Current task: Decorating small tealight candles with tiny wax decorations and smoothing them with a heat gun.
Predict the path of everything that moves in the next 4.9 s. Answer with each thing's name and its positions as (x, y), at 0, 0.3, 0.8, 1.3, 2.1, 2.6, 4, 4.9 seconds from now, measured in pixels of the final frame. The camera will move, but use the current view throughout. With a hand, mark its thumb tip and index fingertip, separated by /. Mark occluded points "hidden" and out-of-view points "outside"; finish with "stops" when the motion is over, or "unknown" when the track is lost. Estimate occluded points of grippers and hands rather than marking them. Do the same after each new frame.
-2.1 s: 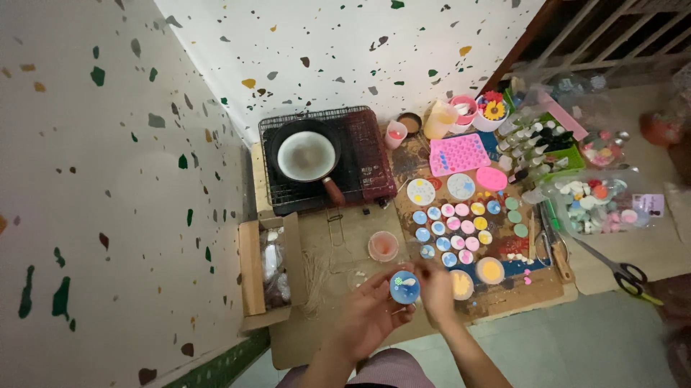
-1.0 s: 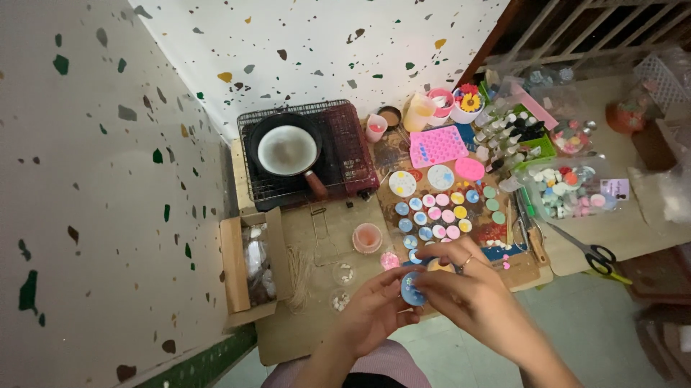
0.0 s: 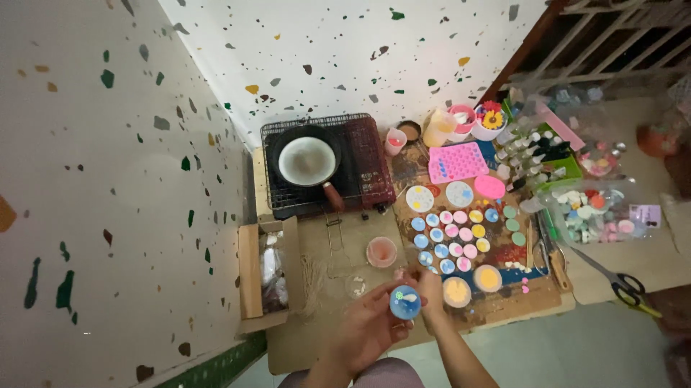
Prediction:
blue decorated tealight candle: (405, 303) (410, 307) (415, 311) (417, 312) (415, 302) (415, 304) (433, 311) (464, 337)
left hand: (388, 297)/(408, 282) (395, 297)/(419, 289) (398, 297)/(422, 294) (400, 299)/(423, 295) (401, 310)/(410, 283) (401, 312)/(410, 284) (425, 317)/(437, 283) (452, 337)/(468, 312)
right hand: (404, 278)/(407, 274) (468, 291)/(463, 265) (446, 332)/(423, 306) (445, 335)/(423, 305) (447, 372)/(414, 327) (437, 361)/(425, 333) (429, 339)/(445, 297) (490, 369)/(496, 376)

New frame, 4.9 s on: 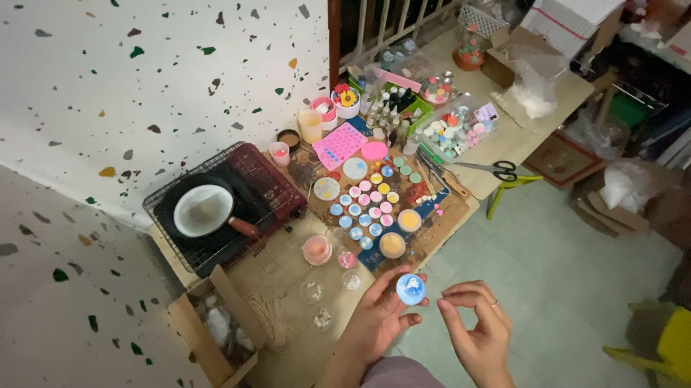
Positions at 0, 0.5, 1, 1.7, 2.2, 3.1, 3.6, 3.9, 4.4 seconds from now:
blue decorated tealight candle: (410, 289) (423, 304) (521, 378) outside outside outside outside outside outside
left hand: (400, 294)/(408, 265) (412, 307)/(424, 279) (513, 374)/(525, 357) outside outside outside outside outside outside
right hand: (439, 306)/(446, 310) (454, 342)/(445, 339) outside outside unknown

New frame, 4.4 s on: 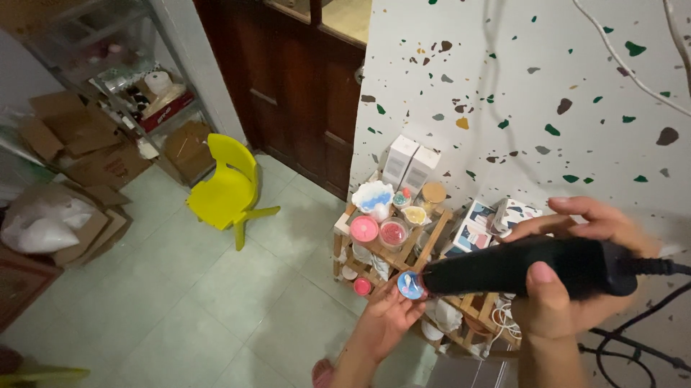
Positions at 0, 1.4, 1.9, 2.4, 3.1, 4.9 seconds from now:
blue decorated tealight candle: (410, 285) (422, 307) (394, 304) (254, 382) outside hidden
black heat gun with red nozzle: (527, 269) (592, 274) (547, 272) hidden hidden hidden
left hand: (397, 288)/(408, 274) (406, 308)/(424, 287) (372, 306)/(391, 287) (239, 386)/(268, 346) outside unknown
right hand: (543, 264)/(589, 229) (638, 329)/(615, 316) (536, 292)/(549, 302) (406, 262)/(406, 247) outside unknown

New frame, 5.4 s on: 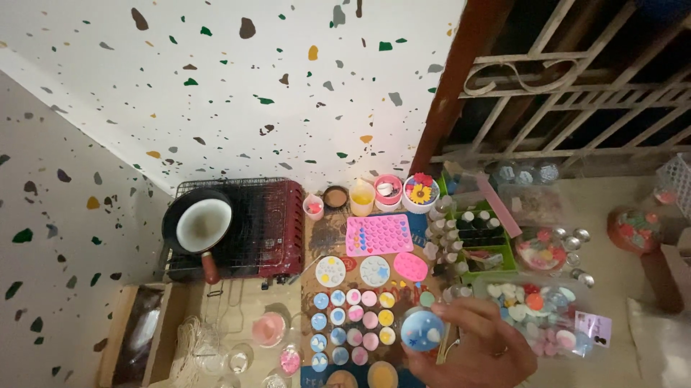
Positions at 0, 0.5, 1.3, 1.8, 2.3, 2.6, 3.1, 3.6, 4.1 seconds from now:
blue decorated tealight candle: (422, 330) (403, 296) (397, 326) stops
green tealight candle: (421, 345) (421, 345) (421, 345) (421, 345) (421, 345) (421, 345) (421, 345) (433, 336) (429, 338)
right hand: (414, 343)/(484, 308) (402, 308)/(431, 266) outside outside/(343, 373) (396, 360)/(381, 349) outside (436, 359)/(446, 350) (425, 343)/(447, 329) (423, 344)/(435, 331)

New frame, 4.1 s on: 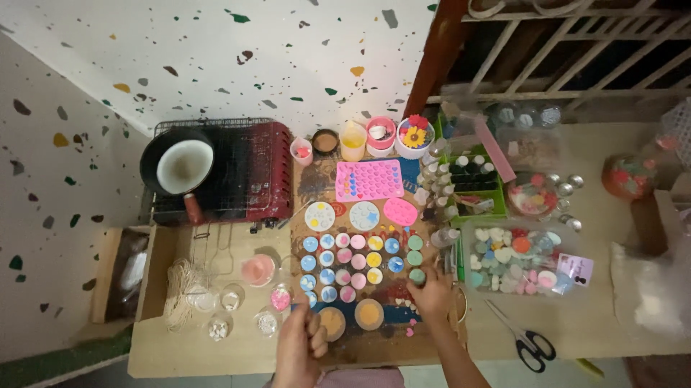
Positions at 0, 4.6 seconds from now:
left hand: (301, 303)/(305, 326) outside
right hand: (411, 283)/(423, 271) outside

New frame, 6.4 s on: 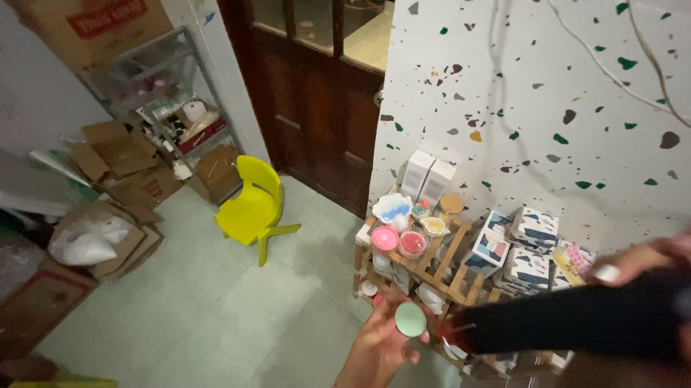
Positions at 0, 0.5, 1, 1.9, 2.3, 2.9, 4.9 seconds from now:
green tealight candle: (409, 319) (403, 309) (403, 308) (400, 309) (398, 307) (400, 309) outside
black heat gun with red nozzle: (572, 321) (530, 277) (514, 274) (508, 261) (504, 260) (504, 260) hidden
left hand: (395, 317)/(408, 298) (391, 313)/(408, 294) (394, 315)/(410, 295) (387, 312)/(406, 299) (383, 308)/(411, 298) (388, 308)/(410, 297) outside
right hand: (661, 317)/(650, 231) (538, 270)/(592, 218) (508, 272)/(561, 222) (509, 257)/(555, 212) (506, 254)/(552, 211) (501, 249)/(547, 210) (223, 386)/outside

